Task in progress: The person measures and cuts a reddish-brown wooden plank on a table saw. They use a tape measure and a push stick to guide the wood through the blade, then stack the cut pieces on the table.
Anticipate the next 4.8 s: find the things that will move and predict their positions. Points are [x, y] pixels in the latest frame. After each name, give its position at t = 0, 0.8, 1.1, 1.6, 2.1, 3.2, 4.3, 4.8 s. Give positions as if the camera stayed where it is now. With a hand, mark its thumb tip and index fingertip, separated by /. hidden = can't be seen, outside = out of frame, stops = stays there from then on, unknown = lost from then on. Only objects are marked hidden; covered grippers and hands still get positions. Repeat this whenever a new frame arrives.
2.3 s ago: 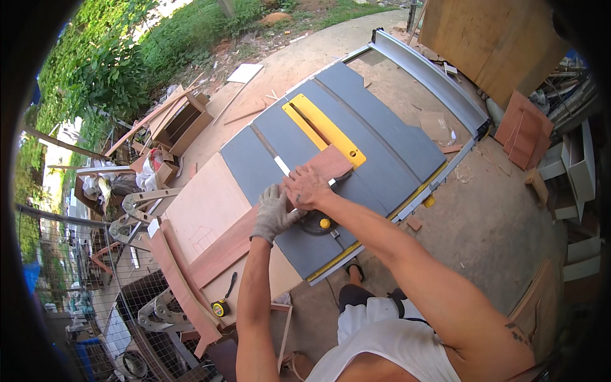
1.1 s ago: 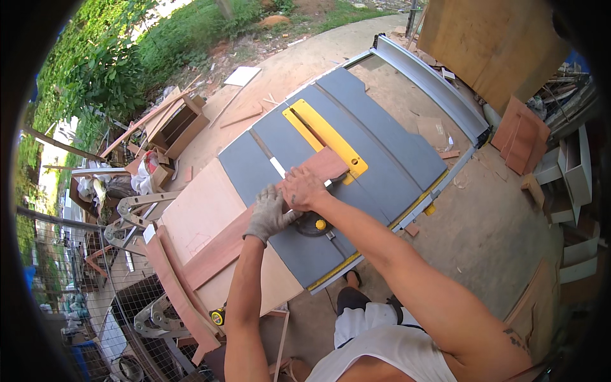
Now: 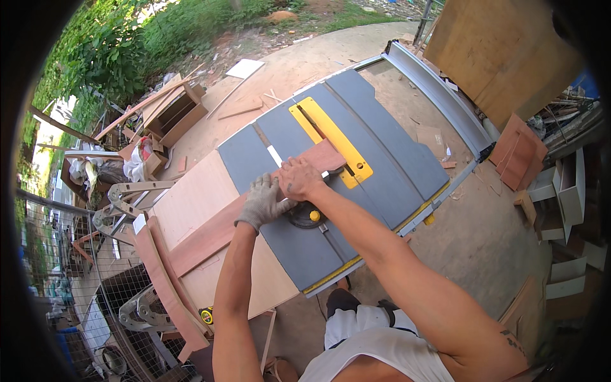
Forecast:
long reddish-brown wooden plank: [255, 207] [252, 204] [253, 203] [251, 201] [250, 198] [233, 170] [222, 150] [217, 150]
black miter gauge with yellow knob: [308, 210] [306, 205] [305, 205] [304, 203] [304, 199] [286, 170] [277, 143] [271, 145]
left hand: [294, 201]/[279, 178] [292, 198]/[272, 174] [291, 197]/[277, 176] [291, 196]/[271, 171] [290, 192]/[271, 169] [274, 164]/[259, 148] [255, 139]/[256, 128] [255, 142]/[249, 130]
right hand: [281, 179]/[285, 171] [279, 175]/[284, 170] [279, 174]/[284, 170] [278, 173]/[283, 169] [277, 170]/[282, 166] [262, 143]/[268, 142] [346, 282]/[337, 282] [331, 264]/[323, 263]

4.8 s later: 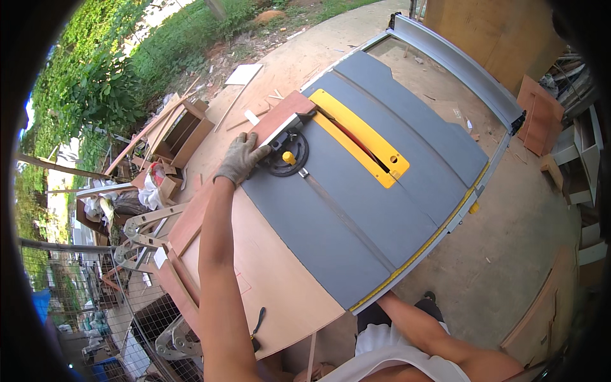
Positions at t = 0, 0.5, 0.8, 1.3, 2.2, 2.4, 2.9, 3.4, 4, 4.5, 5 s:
long reddish-brown wooden plank: [227, 167] [226, 173] [228, 169] [215, 176] [430, 205] [436, 209] [455, 173] [442, 180] [442, 195] stops
black and yellow tape measure: [254, 344] [254, 344] [254, 344] [254, 344] [254, 344] [254, 344] [254, 344] [254, 344] [254, 344] [238, 331] [371, 289]
left hand: [267, 151]/[258, 138] [273, 151]/[257, 133] [247, 168]/[229, 148] [223, 195]/[201, 161] [413, 235]/[403, 196] [418, 246]/[406, 208] [441, 206]/[427, 172] [446, 200]/[434, 171] [275, 295]/[248, 310] [240, 323]/[227, 331] [344, 280]/[365, 270]
right hand: [370, 265]/[361, 265] [358, 298]/[361, 293] [282, 178]/[280, 155] [292, 191]/[292, 176] [450, 187]/[439, 196] [451, 204]/[440, 213] [464, 166]/[456, 177] [466, 159]/[463, 170] [489, 155]/[487, 166] [421, 239]/[418, 243] [374, 283]/[366, 266]

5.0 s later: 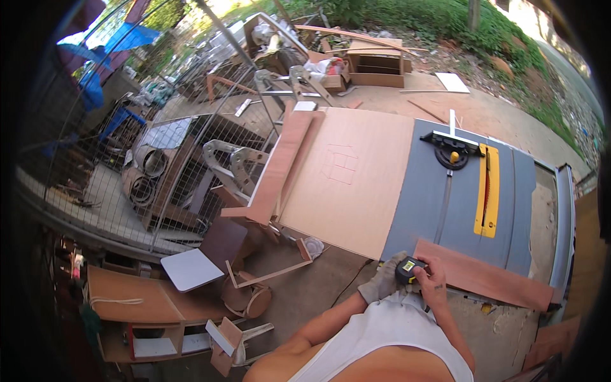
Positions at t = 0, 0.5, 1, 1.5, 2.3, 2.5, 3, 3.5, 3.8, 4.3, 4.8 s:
long reddish-brown wooden plank: [487, 279] [487, 279] [488, 283] [492, 275] [352, 166] [347, 165] [342, 155] stops
shorter reddish-brown wooden plank: [279, 166] [279, 166] [279, 166] [279, 166] [279, 166] [279, 166] [279, 166] [284, 160] [289, 157] [462, 223] [511, 266]
black and yellow tape measure: [410, 270] [416, 269] [378, 245] [310, 272] [329, 303] [334, 293] [337, 221] [340, 210] stops
left hand: [402, 249]/[415, 260] [411, 275]/[404, 249] [379, 254]/[380, 235] [321, 276]/[314, 266] [344, 304]/[339, 293] [351, 293]/[345, 281] [369, 214]/[356, 199] [291, 200]/[265, 184] [285, 204]/[266, 182] [378, 254]/[393, 219] [472, 271]/[490, 248]
right hand: [414, 270]/[420, 257] [424, 268]/[423, 264] [452, 301]/[472, 262] [493, 294]/[486, 265] [369, 166]/[342, 175] [365, 164]/[340, 168] [402, 215]/[387, 199] [438, 249]/[435, 233] [429, 250]/[430, 234] [480, 234]/[470, 224] [523, 275]/[515, 278]

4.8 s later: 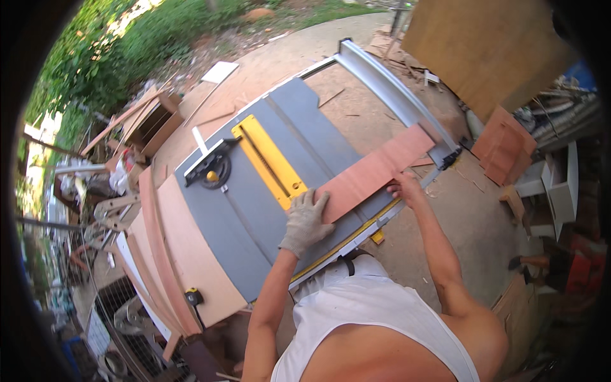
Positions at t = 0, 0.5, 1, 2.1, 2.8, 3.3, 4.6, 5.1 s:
shorter reddish-brown wooden plank: [372, 175] [364, 175] [355, 167] [343, 157] [330, 173] [334, 173] [373, 157] [374, 153]
aluminium rip fence: [401, 95] [401, 95] [401, 95] [401, 95] [408, 109] [423, 103] [398, 99] [394, 102]
left hand: [332, 226]/[326, 194] [356, 202]/[340, 178] [347, 199]/[330, 167] [333, 225]/[336, 206] [345, 249]/[341, 223] [346, 198]/[330, 170] [382, 173]/[366, 151] [385, 170]/[370, 146]
right hand: [393, 169]/[389, 178] [402, 155]/[401, 169] [398, 149]/[396, 150] [378, 226]/[373, 219] [369, 176]/[356, 179] [384, 204]/[371, 207] [379, 238]/[375, 232] [382, 235]/[379, 231]

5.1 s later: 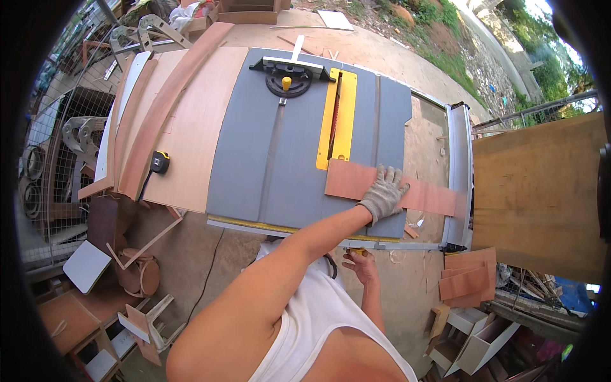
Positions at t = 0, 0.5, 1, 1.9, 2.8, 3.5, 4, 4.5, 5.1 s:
shorter reddish-brown wooden plank: [396, 189] [391, 170] [383, 174] [378, 169] [394, 168] [391, 146] [384, 143] [382, 138] [394, 140]
aluminium rip fence: [460, 174] [460, 175] [471, 180] [465, 176] [462, 175] [460, 173] [469, 182] [469, 188] [463, 179]
left hand: [400, 209]/[406, 182] [399, 192]/[402, 166] [394, 194]/[399, 167] [388, 191]/[395, 166] [399, 190]/[405, 164] [398, 166]/[404, 143] [393, 160]/[399, 137] [391, 159]/[397, 141] [386, 176]/[388, 154]
right hand: [351, 253]/[350, 247] [344, 252]/[343, 245] [333, 245]/[337, 242] [331, 243]/[336, 240] [340, 250]/[341, 246] [338, 252]/[340, 246] [330, 248]/[333, 240] [326, 245]/[326, 236] [340, 247]/[341, 244]

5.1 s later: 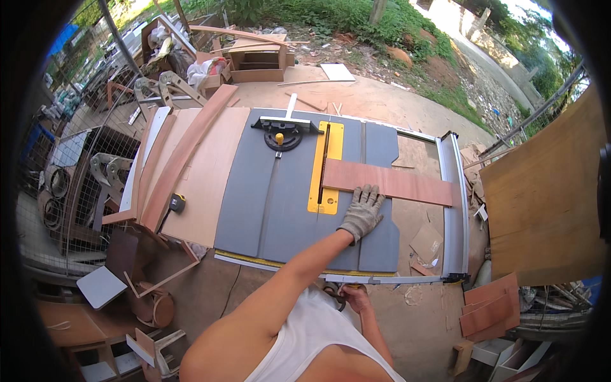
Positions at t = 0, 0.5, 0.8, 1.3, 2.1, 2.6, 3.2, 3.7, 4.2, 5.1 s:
shorter reddish-brown wooden plank: [391, 181] [390, 183] [390, 184] [389, 183] [389, 183] [388, 183] [389, 183] [390, 181] [389, 202] [391, 218]
left hand: [382, 216]/[381, 195] [382, 220]/[379, 200] [381, 220]/[379, 201] [381, 220]/[378, 201] [381, 220]/[378, 201] [381, 220]/[378, 201] [381, 220]/[378, 201] [387, 208]/[387, 185] [397, 220]/[396, 189] [351, 235]/[359, 222]
right hand: [342, 288]/[344, 285] [345, 291]/[347, 290] [344, 291]/[345, 292] [345, 291]/[345, 289] [345, 291]/[345, 289] [344, 290]/[345, 289] [344, 290]/[345, 291] [344, 291]/[353, 280] [345, 299]/[354, 286] [402, 230]/[413, 214]

